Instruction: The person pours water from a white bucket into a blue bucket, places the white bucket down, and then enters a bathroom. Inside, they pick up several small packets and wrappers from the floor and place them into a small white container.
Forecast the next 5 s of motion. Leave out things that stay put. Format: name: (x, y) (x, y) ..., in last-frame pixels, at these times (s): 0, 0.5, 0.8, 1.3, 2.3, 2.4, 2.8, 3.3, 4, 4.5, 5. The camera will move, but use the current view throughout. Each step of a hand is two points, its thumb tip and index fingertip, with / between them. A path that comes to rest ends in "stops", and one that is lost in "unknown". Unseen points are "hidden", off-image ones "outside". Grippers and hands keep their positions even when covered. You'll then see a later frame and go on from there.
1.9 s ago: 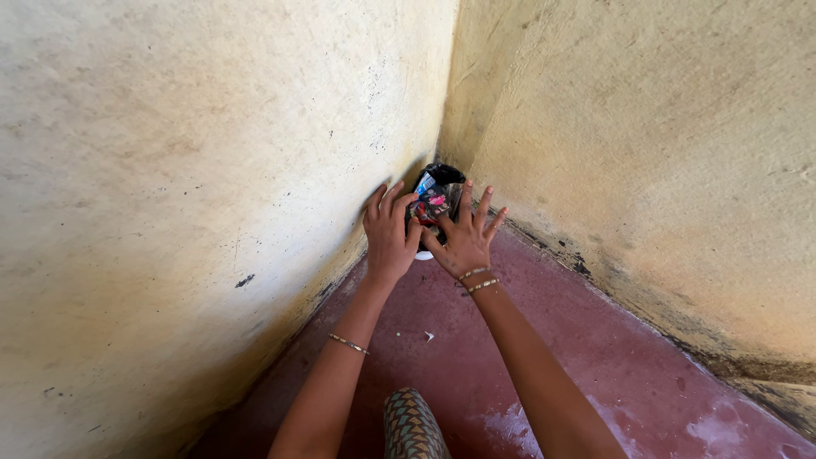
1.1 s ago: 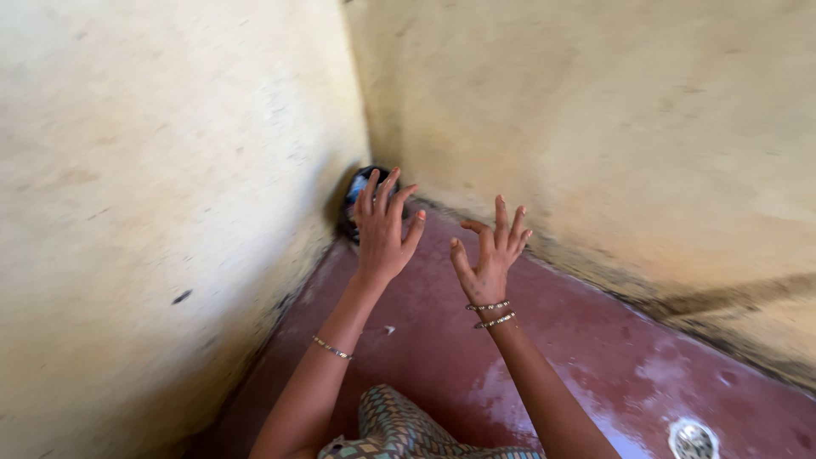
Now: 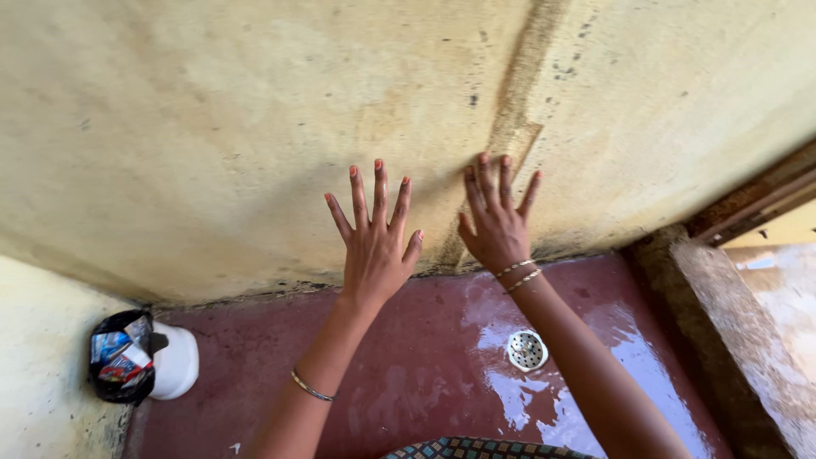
left hand: (424, 231)/(409, 175) (469, 203)/(456, 140) (450, 184)/(443, 122) (442, 187)/(438, 125) (456, 203)/(447, 130) (457, 200)/(447, 135) (464, 227)/(446, 160) (452, 267)/(415, 215) (416, 298)/(371, 253) (406, 307)/(362, 261) (320, 409)/(270, 354)
right hand: (459, 211)/(470, 164) (480, 212)/(466, 171) (475, 216)/(466, 173) (474, 211)/(463, 175) (479, 215)/(472, 172) (473, 218)/(473, 174) (468, 226)/(475, 169) (473, 226)/(473, 169) (466, 220)/(468, 171) (468, 218)/(467, 171) (426, 249)/(435, 192)

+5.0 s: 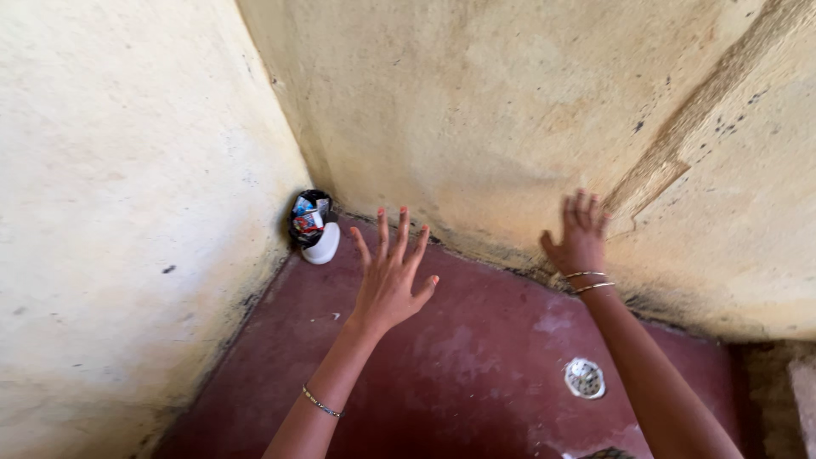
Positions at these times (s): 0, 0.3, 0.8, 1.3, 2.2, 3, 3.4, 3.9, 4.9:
left hand: (435, 278)/(427, 225) (387, 279)/(366, 225) (400, 232)/(373, 188) (428, 160)/(384, 114) unknown
right hand: (541, 231)/(570, 191) (443, 283)/(458, 235) (422, 247)/(420, 204) (496, 180)/(497, 127) outside unknown

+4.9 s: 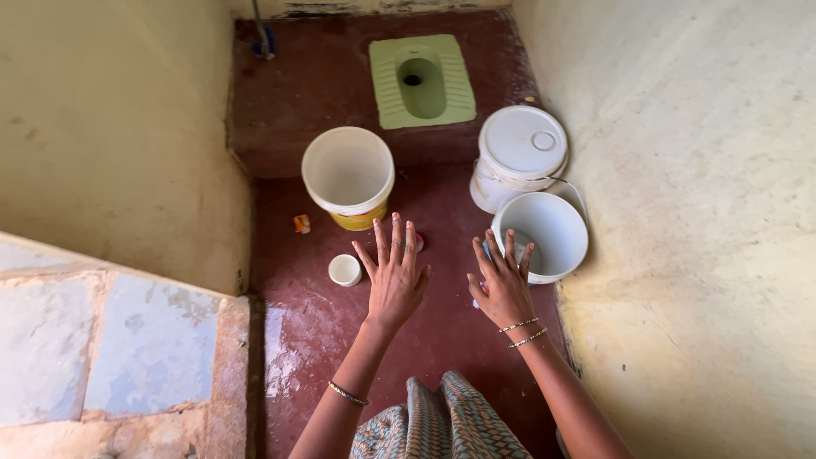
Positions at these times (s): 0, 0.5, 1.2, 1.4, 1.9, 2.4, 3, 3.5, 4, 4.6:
red and blue Surf Excel wrapper: (478, 300) (478, 300) (478, 300) (478, 300) (478, 300) (478, 300) (478, 300) (465, 292) (450, 285) (435, 279)
left hand: (428, 267)/(406, 223) (358, 267)/(347, 226) (432, 260)/(398, 228) (453, 260)/(422, 226) (447, 273)/(425, 242) (451, 281)/(436, 254) (450, 283)/(439, 262) (442, 285)/(432, 264) (434, 284)/(418, 271) (418, 278)/(416, 276)
right hand: (472, 276)/(478, 237) (419, 273)/(419, 233) (489, 258)/(482, 225) (503, 255)/(497, 223) (485, 272)/(484, 245) (475, 288)/(474, 267) (473, 288)/(474, 279) (475, 293)/(475, 284) (455, 273)/(457, 265) (439, 272)/(439, 263)

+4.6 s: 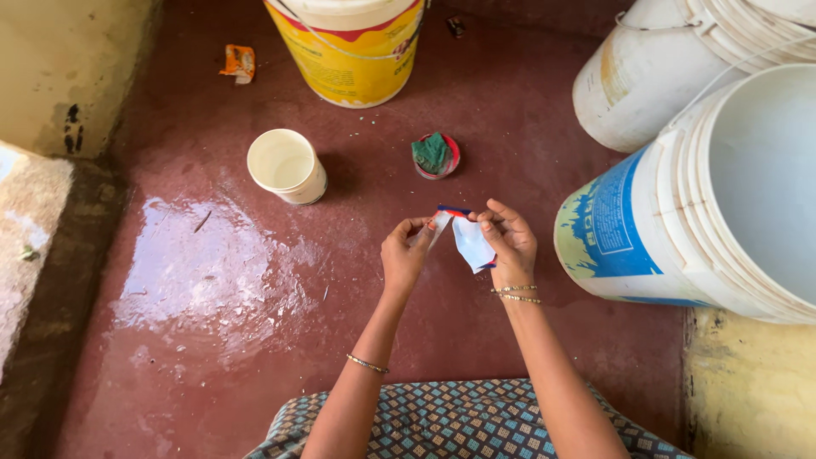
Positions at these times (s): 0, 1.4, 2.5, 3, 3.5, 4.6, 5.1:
red and blue Surf Excel wrapper: (469, 237) (408, 219) (407, 200) (396, 186) (367, 94) hidden hidden
left hand: (432, 225)/(427, 220) (380, 189)/(380, 192) (358, 186)/(364, 189) (346, 175)/(351, 177) (271, 72)/(287, 85) unknown
right hand: (483, 224)/(490, 203) (434, 210)/(438, 196) (448, 181)/(445, 182) (434, 165)/(433, 173) (439, 59)/(439, 78) unknown

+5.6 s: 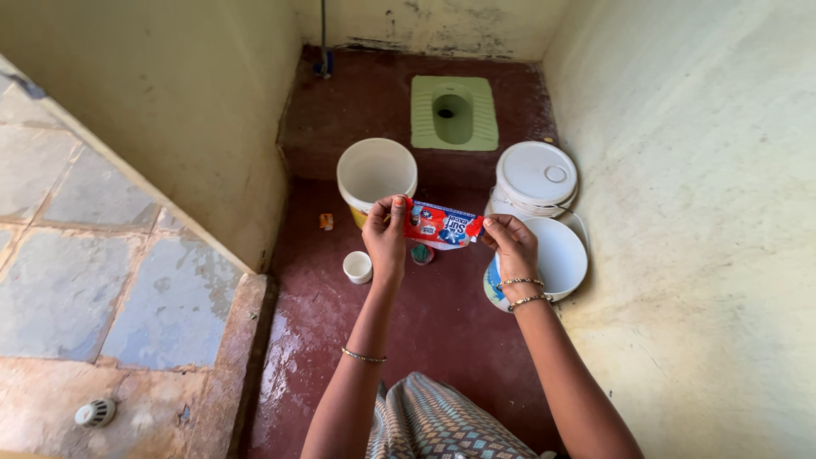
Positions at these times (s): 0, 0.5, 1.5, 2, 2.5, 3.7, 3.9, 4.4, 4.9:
red and blue Surf Excel wrapper: (442, 226) (502, 227) (515, 197) (466, 198) (464, 228) (461, 220) (459, 222) (458, 220) (451, 223)
left hand: (398, 199)/(405, 201) (463, 197)/(468, 196) (470, 193)/(475, 203) (460, 208)/(457, 198) (463, 223)/(468, 205) (431, 195)/(433, 197) (427, 194)/(431, 202) (424, 184)/(425, 195) (421, 188)/(422, 197)
right hand: (489, 220)/(487, 220) (550, 223)/(533, 218) (541, 227)/(544, 212) (473, 240)/(463, 223) (488, 201)/(486, 190) (497, 213)/(499, 216) (496, 213)/(497, 216) (502, 212)/(498, 221) (494, 218)/(492, 227)

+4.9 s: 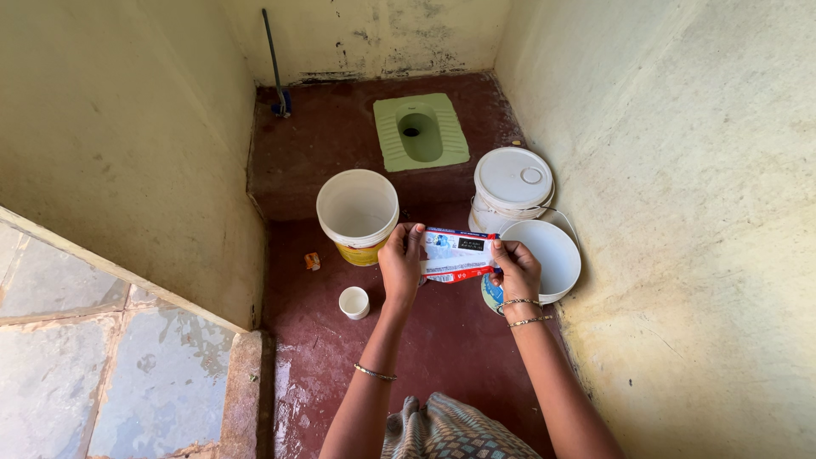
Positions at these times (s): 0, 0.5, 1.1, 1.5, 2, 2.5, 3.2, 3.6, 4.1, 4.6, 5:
red and blue Surf Excel wrapper: (456, 254) (476, 247) (469, 209) (493, 230) (551, 265) (615, 320) (697, 415) (725, 458) outside outside outside
left hand: (421, 225)/(422, 233) (446, 239)/(428, 213) (455, 241)/(462, 238) (465, 243)/(463, 220) (519, 257)/(526, 239) (589, 295)/(609, 283) (659, 360)/(663, 337) (702, 378)/(718, 363) (666, 376)/(682, 371) outside outside
right hand: (498, 241)/(497, 250) (497, 234)/(503, 235) (467, 270)/(464, 256) (527, 251)/(544, 230) (603, 271)/(586, 262) (658, 330)/(654, 322) (730, 454)/(741, 451) outside outside outside outside

